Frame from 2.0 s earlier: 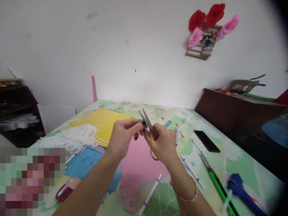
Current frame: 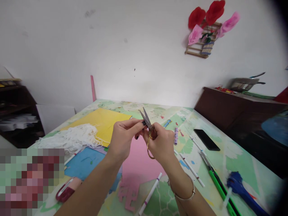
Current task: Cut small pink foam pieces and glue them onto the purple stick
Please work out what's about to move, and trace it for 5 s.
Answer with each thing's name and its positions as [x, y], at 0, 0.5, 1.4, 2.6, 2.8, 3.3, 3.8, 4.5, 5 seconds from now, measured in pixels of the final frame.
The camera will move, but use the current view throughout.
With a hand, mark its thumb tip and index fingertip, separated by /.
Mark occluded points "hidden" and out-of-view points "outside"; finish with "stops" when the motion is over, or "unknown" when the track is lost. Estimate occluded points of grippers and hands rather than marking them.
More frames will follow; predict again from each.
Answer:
gold-handled scissors: [150, 128] [158, 127] [163, 127] [165, 127] [166, 126] [161, 128] [160, 128] [141, 152] [143, 159]
small pink foam piece: [146, 124] [142, 119] [148, 126] [149, 125] [146, 124] [145, 123] [145, 122] [136, 148] [134, 161]
left hand: [145, 123]/[148, 125] [141, 120]/[143, 120] [147, 126]/[150, 126] [148, 128]/[149, 127] [144, 126]/[146, 126] [143, 124]/[145, 125] [142, 125]/[144, 124] [137, 149]/[136, 148] [135, 163]/[134, 163]
right hand: [146, 129]/[153, 137] [149, 126]/[154, 134] [152, 128]/[150, 127] [150, 125]/[151, 127] [153, 122]/[153, 125] [147, 126]/[150, 133] [147, 126]/[149, 130] [143, 158]/[143, 152] [170, 136]/[172, 133]

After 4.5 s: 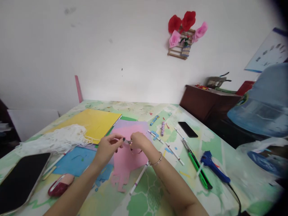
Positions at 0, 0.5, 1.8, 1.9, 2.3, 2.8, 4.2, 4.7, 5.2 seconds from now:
gold-handled scissors: [130, 143] [128, 157] stops
small pink foam piece: [124, 139] [124, 151] hidden hidden hidden hidden hidden hidden hidden
purple dotted stick: [162, 128] hidden [113, 158] [112, 160] [110, 167] [112, 169] [110, 171] [104, 183] [102, 181]
blue hot glue gun: [213, 166] [213, 166] [213, 166] [213, 166] [213, 166] [213, 166] [213, 166] [213, 166] [210, 161]
left hand: [125, 139]/[125, 139] [124, 152]/[124, 153] [114, 145]/[114, 143] [113, 144]/[114, 143] [116, 146]/[117, 146] [117, 148]/[118, 147] [121, 151]/[121, 150] [120, 152]/[120, 151] [119, 152]/[118, 151]
right hand: [133, 149]/[132, 144] [156, 128]/[158, 126] [124, 166]/[125, 165] [124, 168]/[124, 167] [123, 170]/[123, 169] [125, 170]/[124, 168] [122, 173]/[123, 170] [171, 157]/[170, 153] [209, 166]/[212, 166]

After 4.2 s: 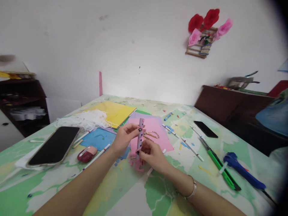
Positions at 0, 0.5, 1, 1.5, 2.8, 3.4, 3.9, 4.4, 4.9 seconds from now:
purple dotted stick: [140, 136] [136, 137] [138, 137] [142, 137] [147, 134] stops
blue hot glue gun: [240, 168] [240, 168] [236, 164] [251, 153] [172, 151] stops
left hand: [143, 129]/[142, 130] [144, 129]/[143, 129] [142, 129]/[141, 130] [147, 133]/[145, 135] [148, 137]/[148, 138] stops
right hand: [141, 154]/[141, 151] [192, 147]/[190, 143] [236, 169]/[239, 170] [238, 158]/[241, 158] [167, 155]/[163, 151] [166, 156]/[163, 156] [166, 156]/[164, 158] [167, 155]/[164, 155] [166, 155]/[162, 151]

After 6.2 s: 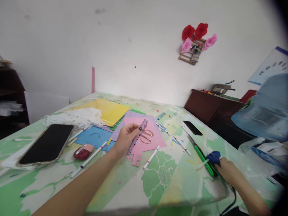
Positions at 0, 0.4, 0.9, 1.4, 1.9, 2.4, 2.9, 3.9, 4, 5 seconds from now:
left hand: [143, 128]/[142, 130] [142, 128]/[141, 129] [140, 126]/[139, 127] [138, 128]/[139, 130] [139, 128]/[137, 132] [139, 128]/[137, 132] [138, 127]/[137, 132] [139, 127]/[136, 134] [139, 126]/[137, 131] [139, 130]/[136, 125]
right hand: [217, 162]/[218, 165] [143, 150]/[142, 147] [133, 144]/[134, 145] [137, 144]/[138, 147] stops

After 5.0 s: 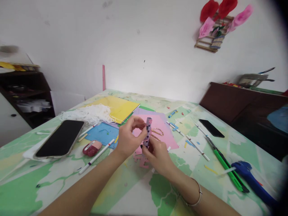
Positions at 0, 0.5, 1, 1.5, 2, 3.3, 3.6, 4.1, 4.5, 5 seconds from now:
left hand: [146, 129]/[143, 124] [143, 130]/[145, 125] [146, 127]/[146, 126] [145, 127]/[146, 126] [145, 128]/[146, 126] [143, 128]/[145, 129] [142, 128]/[144, 128] [141, 129]/[143, 130] stops
right hand: [145, 147]/[147, 150] [144, 146]/[146, 149] [145, 146]/[147, 149] [146, 145]/[148, 148] [148, 144]/[149, 146] [150, 142]/[150, 144] stops

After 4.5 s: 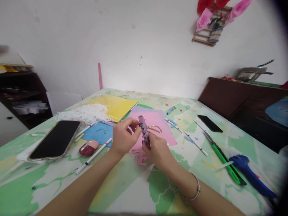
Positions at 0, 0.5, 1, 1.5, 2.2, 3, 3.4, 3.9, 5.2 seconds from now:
right hand: [146, 142]/[146, 143] [146, 141]/[147, 142] [145, 142]/[146, 143] [145, 142]/[146, 143] [147, 141]/[148, 141] [150, 138]/[150, 139] [149, 139]/[150, 140] [139, 144]/[141, 146] [143, 141]/[146, 145]

